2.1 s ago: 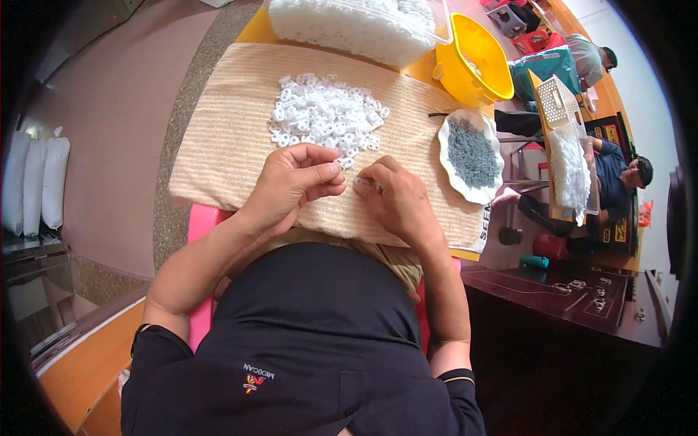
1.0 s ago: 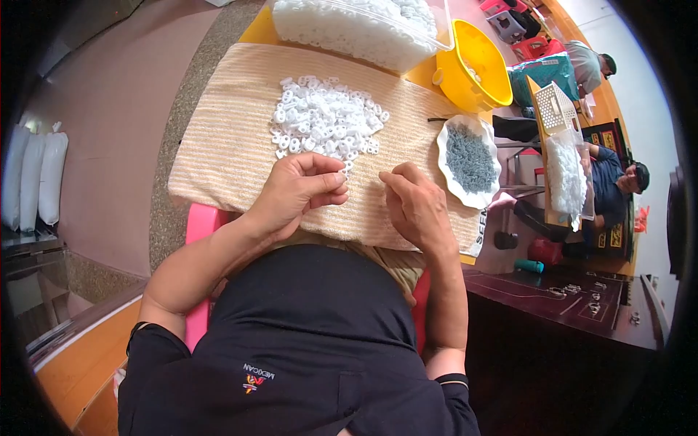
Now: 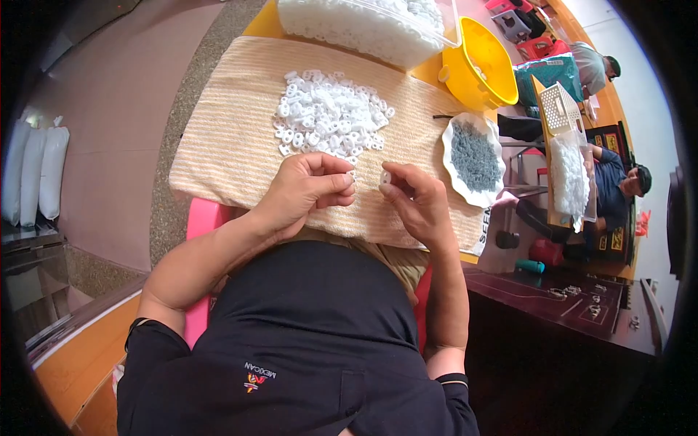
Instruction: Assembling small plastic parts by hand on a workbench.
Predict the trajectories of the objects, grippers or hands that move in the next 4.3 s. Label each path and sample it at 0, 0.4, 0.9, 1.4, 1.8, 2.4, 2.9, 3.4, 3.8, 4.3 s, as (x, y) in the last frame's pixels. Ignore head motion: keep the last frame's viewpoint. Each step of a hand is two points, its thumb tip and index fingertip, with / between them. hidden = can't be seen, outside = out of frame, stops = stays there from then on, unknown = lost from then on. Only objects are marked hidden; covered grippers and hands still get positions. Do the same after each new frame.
small white plastic insert: (353, 174) (357, 182) (357, 185) (359, 185) (359, 186) (361, 188) (361, 191) stops
white slotted plastic housing: (386, 177) (376, 184) (373, 186) (374, 186) (373, 186) (371, 187) (368, 190) stops
left hand: (346, 176)/(349, 171) (350, 182)/(354, 176) (351, 184)/(355, 179) (352, 186)/(356, 180) (353, 186)/(357, 180) (355, 187)/(357, 181) (356, 190)/(360, 183) (357, 191)/(363, 186) stops
right hand: (385, 189)/(386, 169) (376, 194)/(373, 174) (373, 196)/(369, 176) (373, 197)/(370, 175) (373, 195)/(369, 176) stops

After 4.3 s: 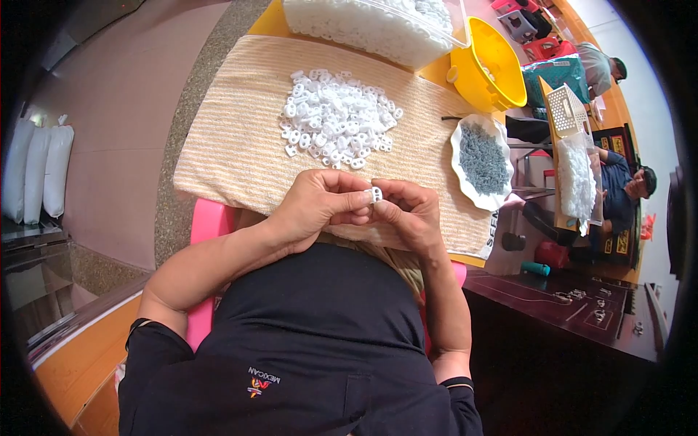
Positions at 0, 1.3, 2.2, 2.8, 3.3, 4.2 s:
white slotted plastic housing: (376, 195) (377, 201) (376, 199) (375, 198) (375, 195) (438, 169)
right hand: (377, 205)/(372, 184) (377, 210)/(371, 190) (372, 210)/(372, 187) (372, 209)/(374, 184) (373, 207)/(376, 184) (434, 178)/(441, 159)

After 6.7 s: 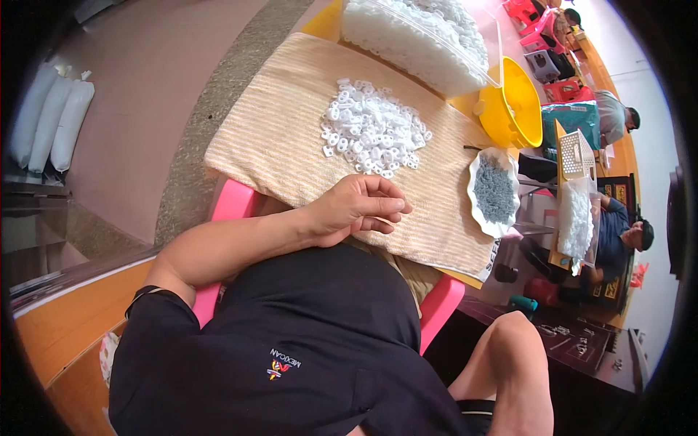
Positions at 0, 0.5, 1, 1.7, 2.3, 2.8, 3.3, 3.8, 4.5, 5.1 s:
small white plastic insert: hidden hidden hidden hidden (417, 180) (396, 198) (397, 203) stops
left hand: (398, 202)/(401, 200) (398, 203)/(401, 201) (394, 200)/(397, 196) (398, 204)/(403, 200) (396, 194)/(398, 192) (388, 191)/(388, 193) (391, 199)/(393, 194) (392, 203)/(394, 198) unknown

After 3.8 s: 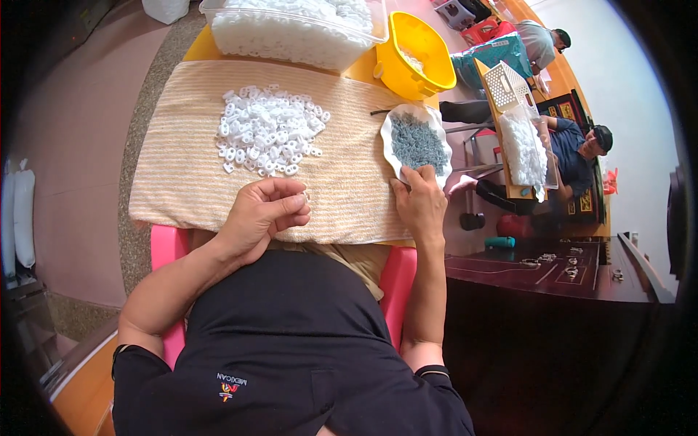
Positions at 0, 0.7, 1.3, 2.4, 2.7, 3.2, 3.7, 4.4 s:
tiny grey plastic part: hidden hidden hidden hidden hidden (424, 182) (417, 180) (318, 202)
right hand: (396, 184)/(406, 171) (396, 181)/(405, 172) (409, 190)/(421, 177) (413, 194)/(417, 184) (417, 195)/(419, 186) (424, 187)/(425, 184) (417, 184)/(418, 180) (326, 200)/(318, 197)

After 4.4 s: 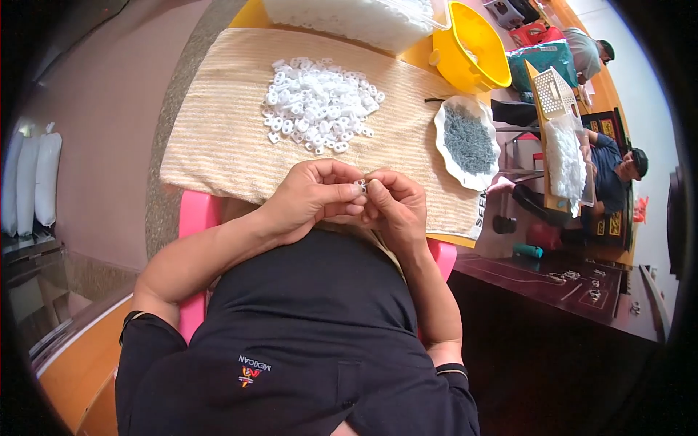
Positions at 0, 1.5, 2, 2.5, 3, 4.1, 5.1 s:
small white plastic insert: (361, 186) (360, 188) (361, 187) (361, 188) (360, 190) (344, 163) (347, 166)
left hand: (355, 188)/(363, 179) (354, 189)/(360, 182) (355, 188)/(362, 182) (356, 188)/(362, 183) (357, 193)/(360, 187) (334, 164)/(340, 156) (339, 166)/(342, 161)
right hand: (374, 182)/(366, 179) (369, 189)/(363, 189) (369, 186)/(361, 186) (371, 188)/(364, 184) (368, 187)/(360, 192) (359, 163)/(352, 144) (387, 159)/(387, 151)

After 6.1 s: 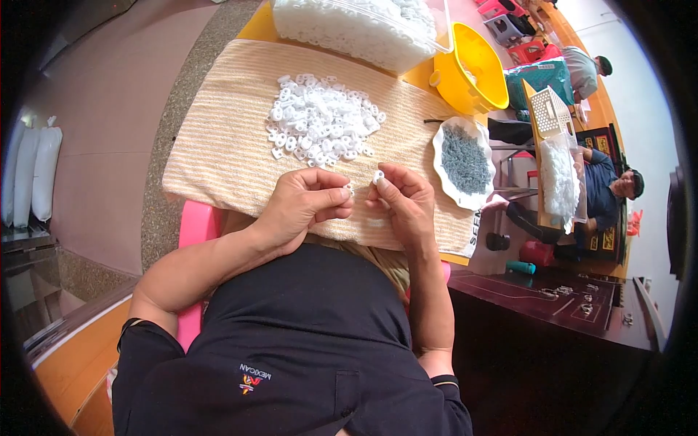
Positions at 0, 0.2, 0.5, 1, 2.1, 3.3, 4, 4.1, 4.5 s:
white slotted plastic housing: (377, 177) (376, 178) (373, 181) (367, 185) hidden (361, 197) (363, 198) stops
left hand: (344, 190)/(345, 184) (343, 191)/(344, 185) (344, 190)/(346, 185) (344, 193)/(347, 186) (348, 194)/(349, 187) (350, 198)/(354, 192) (354, 199)/(357, 193) (353, 198)/(357, 194) (355, 202)/(354, 199)
right hand: (382, 183)/(378, 168) (379, 186)/(377, 170) (374, 188)/(373, 172) (370, 195)/(365, 175) unknown

